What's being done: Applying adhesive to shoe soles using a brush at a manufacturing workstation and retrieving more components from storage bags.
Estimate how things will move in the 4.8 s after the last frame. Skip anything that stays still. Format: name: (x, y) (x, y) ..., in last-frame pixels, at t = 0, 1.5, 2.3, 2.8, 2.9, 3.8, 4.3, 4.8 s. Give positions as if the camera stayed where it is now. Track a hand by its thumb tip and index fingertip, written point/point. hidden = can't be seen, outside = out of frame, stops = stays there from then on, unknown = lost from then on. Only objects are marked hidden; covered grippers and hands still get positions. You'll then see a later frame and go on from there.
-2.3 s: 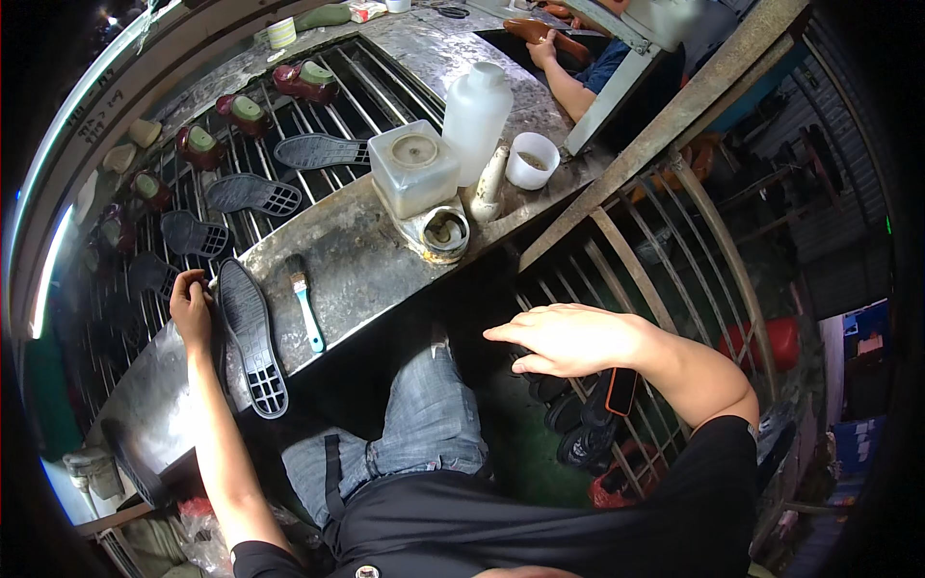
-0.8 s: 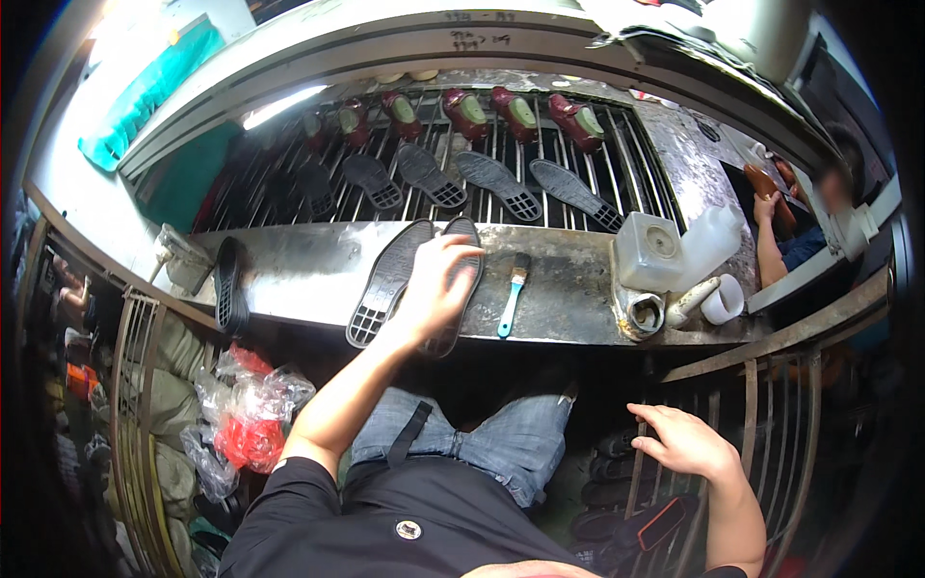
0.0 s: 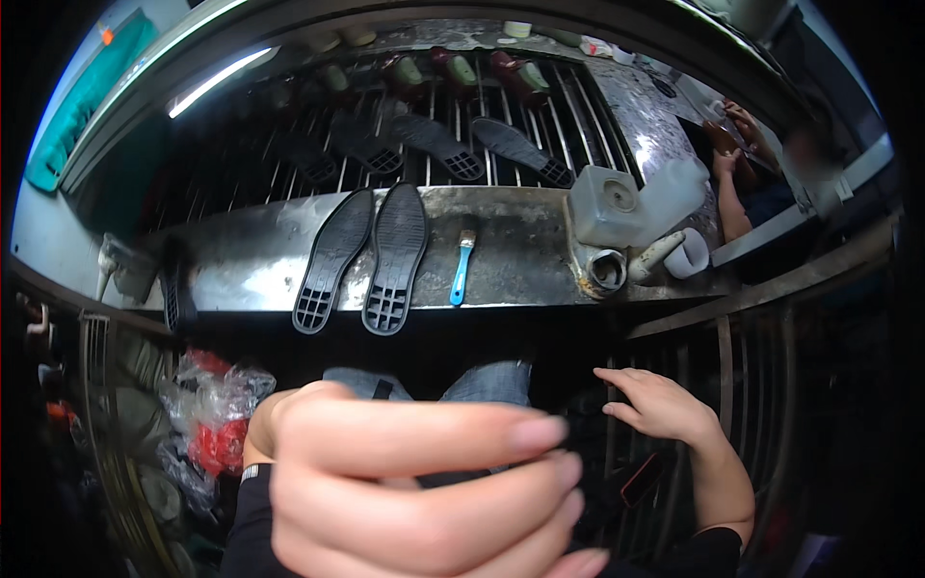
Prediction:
left hand: (564, 561)/(595, 557) (347, 191)/(358, 188) (352, 189)/(361, 185) (349, 193)/(358, 188) (352, 192)/(361, 188) stops

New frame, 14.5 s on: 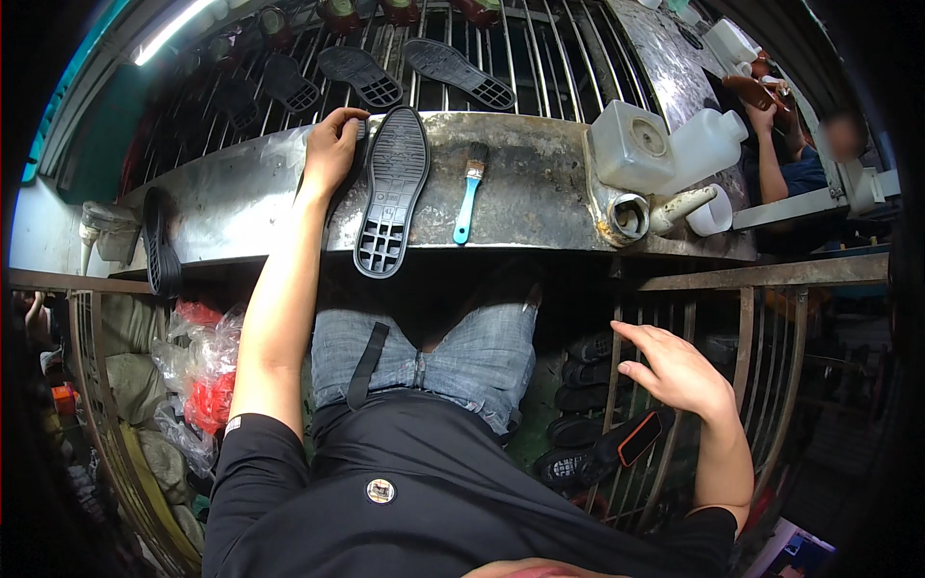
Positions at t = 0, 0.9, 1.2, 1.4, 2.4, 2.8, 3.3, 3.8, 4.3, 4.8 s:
blue-handled brush: (470, 194) (470, 194) (470, 194) (470, 194) (470, 194) (470, 194) (470, 194) (470, 194) (475, 199) (514, 199)
left hand: (354, 121)/(363, 116) (352, 121)/(361, 116) (354, 120)/(363, 117) (352, 120)/(362, 116) (343, 108)/(356, 103) (308, 109)/(318, 97) (392, 131)/(369, 132) (390, 123)/(379, 129) stops
right hand: (625, 369)/(623, 323) (623, 370)/(619, 326) (624, 368)/(622, 324) (625, 367)/(621, 323) (627, 370)/(623, 324) (626, 370)/(622, 323) (611, 348)/(613, 309) (522, 283)/(531, 249) (465, 223)/(492, 187) (511, 202)/(531, 183)

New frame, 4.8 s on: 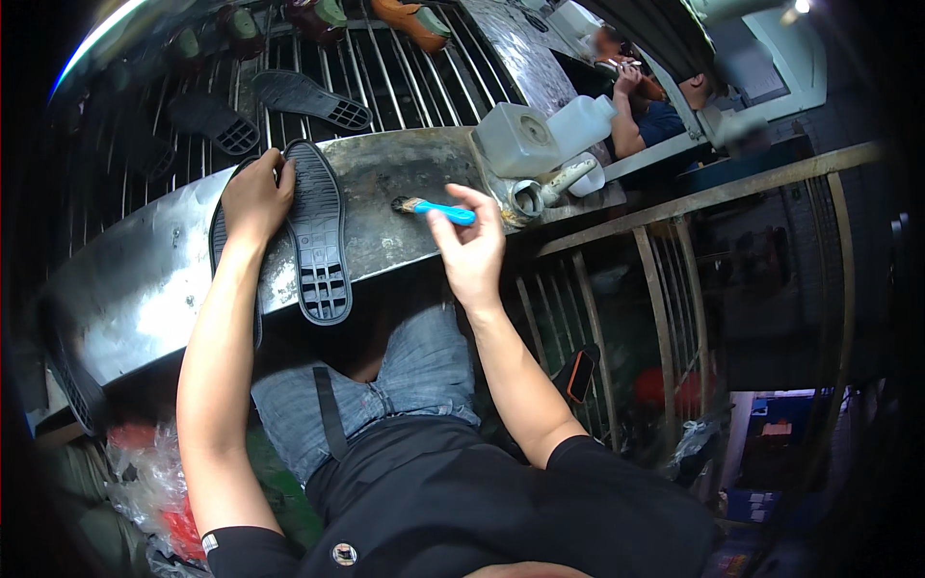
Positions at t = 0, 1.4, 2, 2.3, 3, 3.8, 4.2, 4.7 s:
blue-handled brush: (434, 211) (453, 185) stops
brown leather shoe on green last: (410, 22) (410, 22) (429, 19) (411, 30) (381, 143) (386, 161) stops
left hand: (289, 160)/(276, 172) (323, 189)/(307, 149) (338, 183)/(321, 145) (337, 187)/(326, 151) (343, 191)/(365, 146) (358, 194)/(387, 187) (350, 198)/(379, 191) (348, 196)/(370, 195)
right hand: (428, 215)/(442, 193) (407, 110)/(433, 84) (428, 35)/(447, 18) (425, 46)/(452, 35) (393, 194)/(431, 157) (398, 225)/(426, 167) (406, 236)/(397, 210) (404, 237)/(398, 211)

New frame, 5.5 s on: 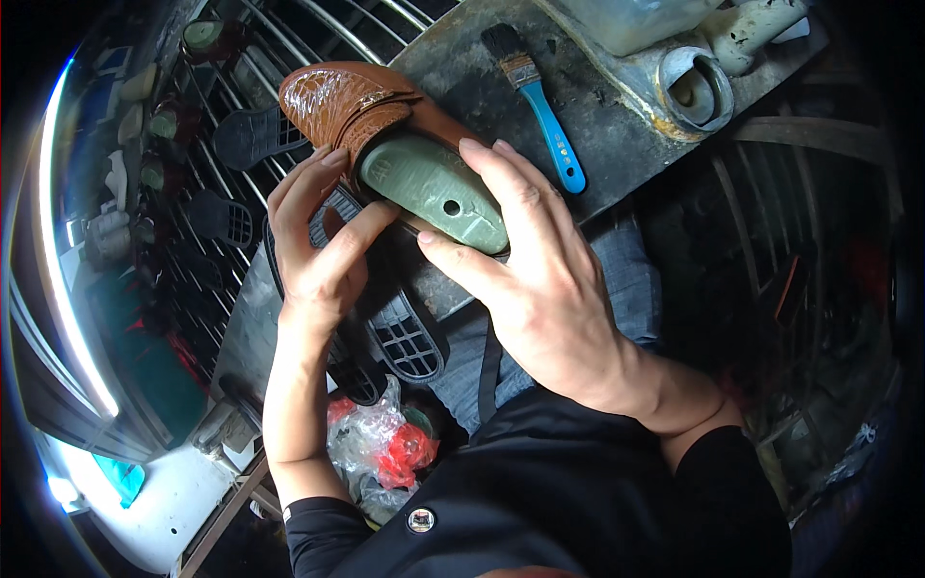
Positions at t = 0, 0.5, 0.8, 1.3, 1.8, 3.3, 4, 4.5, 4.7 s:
blue-handled brush: (538, 108) (538, 108) (538, 108) (538, 108) (538, 108) (624, 170) (774, 190) (590, 262) (615, 219)
black rubber shoe sole: (382, 295) (382, 295) (382, 295) (382, 295) (382, 295) (343, 275) (520, 279) (517, 288) (522, 291)
brown leather shoe on green last: (396, 152) (403, 153) (390, 143) (412, 99) outside hidden hidden hidden hidden
left hand: (338, 217)/(388, 211) (368, 198)/(387, 208) (363, 197)/(368, 183) (313, 158)/(319, 160) (342, 157)/(344, 162) (396, 293)/(368, 278) (456, 331)/(512, 299) (447, 340)/(505, 305) (449, 347)/(503, 305)
right hand: (461, 263)/(443, 237) (469, 266)/(452, 234) (494, 249)/(445, 208) (452, 151)/(486, 57) outside (619, 137)/(621, 119) (766, 151)/(759, 132) (573, 238)/(567, 217) (595, 195)/(599, 171)

